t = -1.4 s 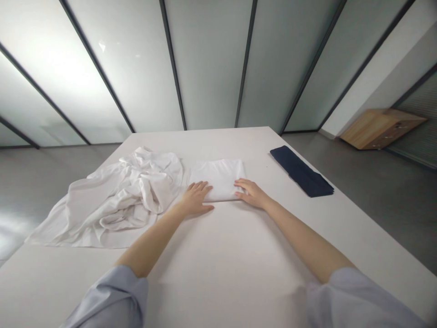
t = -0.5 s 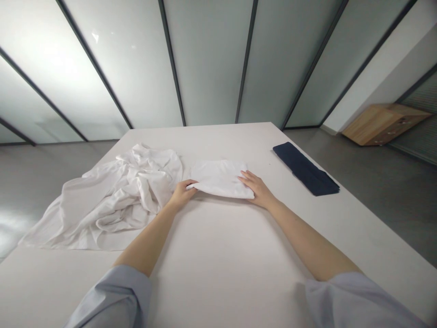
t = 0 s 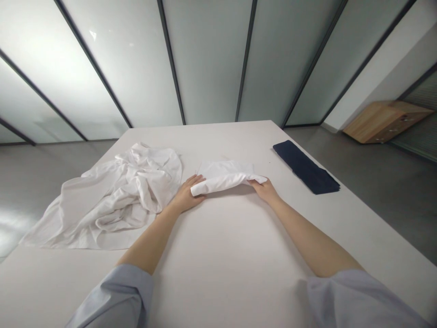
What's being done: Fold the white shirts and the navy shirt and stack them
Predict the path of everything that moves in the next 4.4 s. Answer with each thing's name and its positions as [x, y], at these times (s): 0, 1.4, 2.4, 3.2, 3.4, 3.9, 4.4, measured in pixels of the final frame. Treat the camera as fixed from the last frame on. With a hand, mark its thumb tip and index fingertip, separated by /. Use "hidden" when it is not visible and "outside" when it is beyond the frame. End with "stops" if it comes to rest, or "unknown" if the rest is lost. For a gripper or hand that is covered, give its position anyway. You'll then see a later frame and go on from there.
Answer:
folded white shirt: [225, 178] [219, 183] [217, 180] [220, 182] [219, 184] [251, 174] [302, 153]
left hand: [204, 199]/[206, 180] [192, 184]/[189, 174] [200, 191]/[196, 175] [200, 189]/[195, 173] [200, 189]/[194, 172] [199, 188]/[192, 172] [198, 187]/[191, 174]
right hand: [248, 180]/[245, 180] [249, 183]/[250, 171] [235, 188]/[235, 183] [220, 183]/[227, 174] [218, 186]/[224, 182] [257, 174]/[261, 171] [306, 152]/[319, 152]

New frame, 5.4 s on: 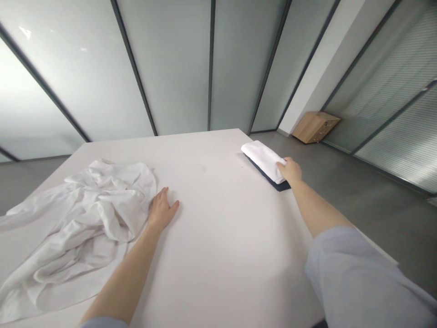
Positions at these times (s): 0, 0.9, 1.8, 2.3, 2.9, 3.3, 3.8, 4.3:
white long-sleeved shirt: [109, 198] [109, 198] [109, 198] [109, 198] [109, 198] [107, 202] [101, 185] [180, 197]
left hand: [175, 201]/[167, 188] [181, 203]/[176, 192] [181, 204]/[177, 194] [181, 204]/[177, 194] [152, 195]/[142, 179] [93, 213]/[92, 220] [112, 160]/[125, 163] [204, 216]/[196, 203]
right hand: [278, 164]/[283, 161] [206, 195]/[207, 186] [207, 195]/[207, 187] [207, 194]/[207, 187] [207, 194]/[207, 188] [207, 194]/[206, 187] [207, 194]/[207, 187] [212, 185]/[208, 178]

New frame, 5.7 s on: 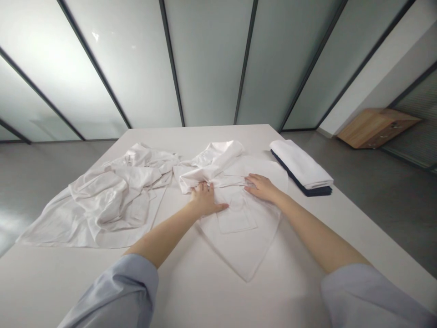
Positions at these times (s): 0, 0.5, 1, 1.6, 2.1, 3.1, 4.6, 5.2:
white long-sleeved shirt: [231, 191] [225, 183] [220, 187] [215, 188] [217, 188] [224, 191] [224, 212] [223, 209]
left hand: [227, 205]/[212, 184] [207, 175]/[210, 165] [223, 194]/[223, 178] [174, 157]/[181, 153] [198, 179]/[197, 172] [200, 190]/[197, 180] [205, 179]/[199, 170] [208, 157]/[208, 157]
right hand: [246, 187]/[244, 179] [233, 196]/[237, 193] [243, 186]/[242, 179] [250, 178]/[245, 180] [241, 190]/[238, 184] [280, 152]/[289, 143] [233, 177]/[237, 172] [229, 159]/[227, 158]

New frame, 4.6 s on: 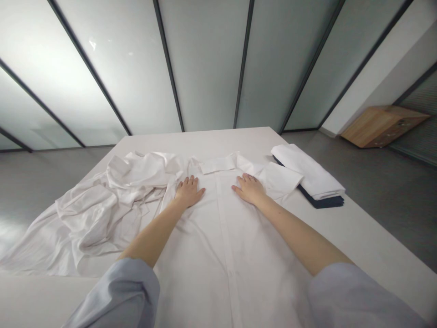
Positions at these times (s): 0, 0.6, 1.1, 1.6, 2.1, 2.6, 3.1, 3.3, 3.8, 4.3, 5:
white long-sleeved shirt: [224, 228] [223, 225] [225, 222] [223, 214] [223, 212] [226, 206] [222, 206] [223, 206] [220, 211] stops
left hand: [203, 189]/[197, 179] [206, 164]/[206, 164] [216, 182]/[208, 172] [214, 174]/[207, 165] [212, 196]/[203, 184] [210, 192]/[202, 180] [206, 204]/[202, 192] [205, 204]/[202, 193] [198, 189]/[208, 190] [195, 210]/[203, 199] [189, 235]/[196, 229]
right hand: [233, 186]/[238, 180] [228, 166]/[226, 164] [225, 179]/[230, 168] [222, 175]/[230, 166] [232, 172]/[231, 170] [248, 192]/[249, 186] [252, 187]/[251, 188] [256, 183]/[253, 185] [211, 208]/[208, 209] [247, 189]/[243, 189] [252, 190]/[250, 192]

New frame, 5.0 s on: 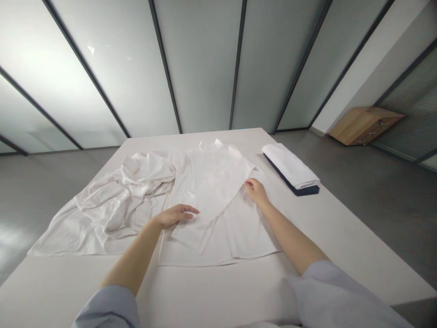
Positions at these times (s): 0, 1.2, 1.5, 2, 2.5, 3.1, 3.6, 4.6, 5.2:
left hand: [194, 219]/[199, 216] [195, 194]/[192, 184] [196, 194]/[192, 184] [194, 193]/[192, 185] [195, 193]/[193, 184] [197, 192]/[193, 182] [196, 187]/[193, 178] [191, 188]/[192, 185] [155, 176]/[155, 172]
right hand: [245, 183]/[244, 185] [238, 161]/[243, 160] [233, 157]/[238, 156] [239, 152]/[241, 155] [234, 163]/[236, 157] [235, 168]/[239, 161] [227, 189]/[232, 178] [231, 188]/[230, 183] [232, 188]/[231, 184]

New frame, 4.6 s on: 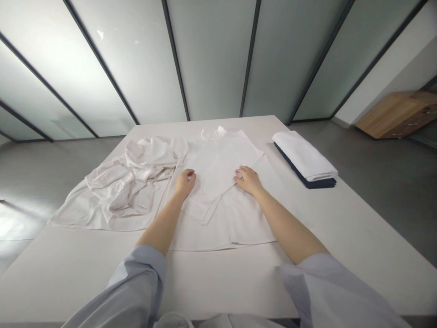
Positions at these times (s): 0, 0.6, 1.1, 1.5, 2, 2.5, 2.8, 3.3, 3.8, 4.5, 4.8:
white long-sleeved shirt: [220, 187] [220, 186] [222, 183] [218, 185] [222, 187] [224, 189] [226, 187] [222, 187] [223, 188] [228, 191] [227, 192]
left hand: [193, 175]/[195, 173] [158, 161]/[158, 157] unknown
right hand: [236, 177]/[235, 172] [237, 177]/[236, 174] [237, 177]/[236, 174] [239, 170]/[237, 169] [245, 164]/[241, 165] [275, 157]/[278, 155] [288, 172]/[295, 170] [279, 195]/[282, 184] [276, 206]/[296, 191] [283, 190]/[292, 175] [245, 173]/[245, 164]

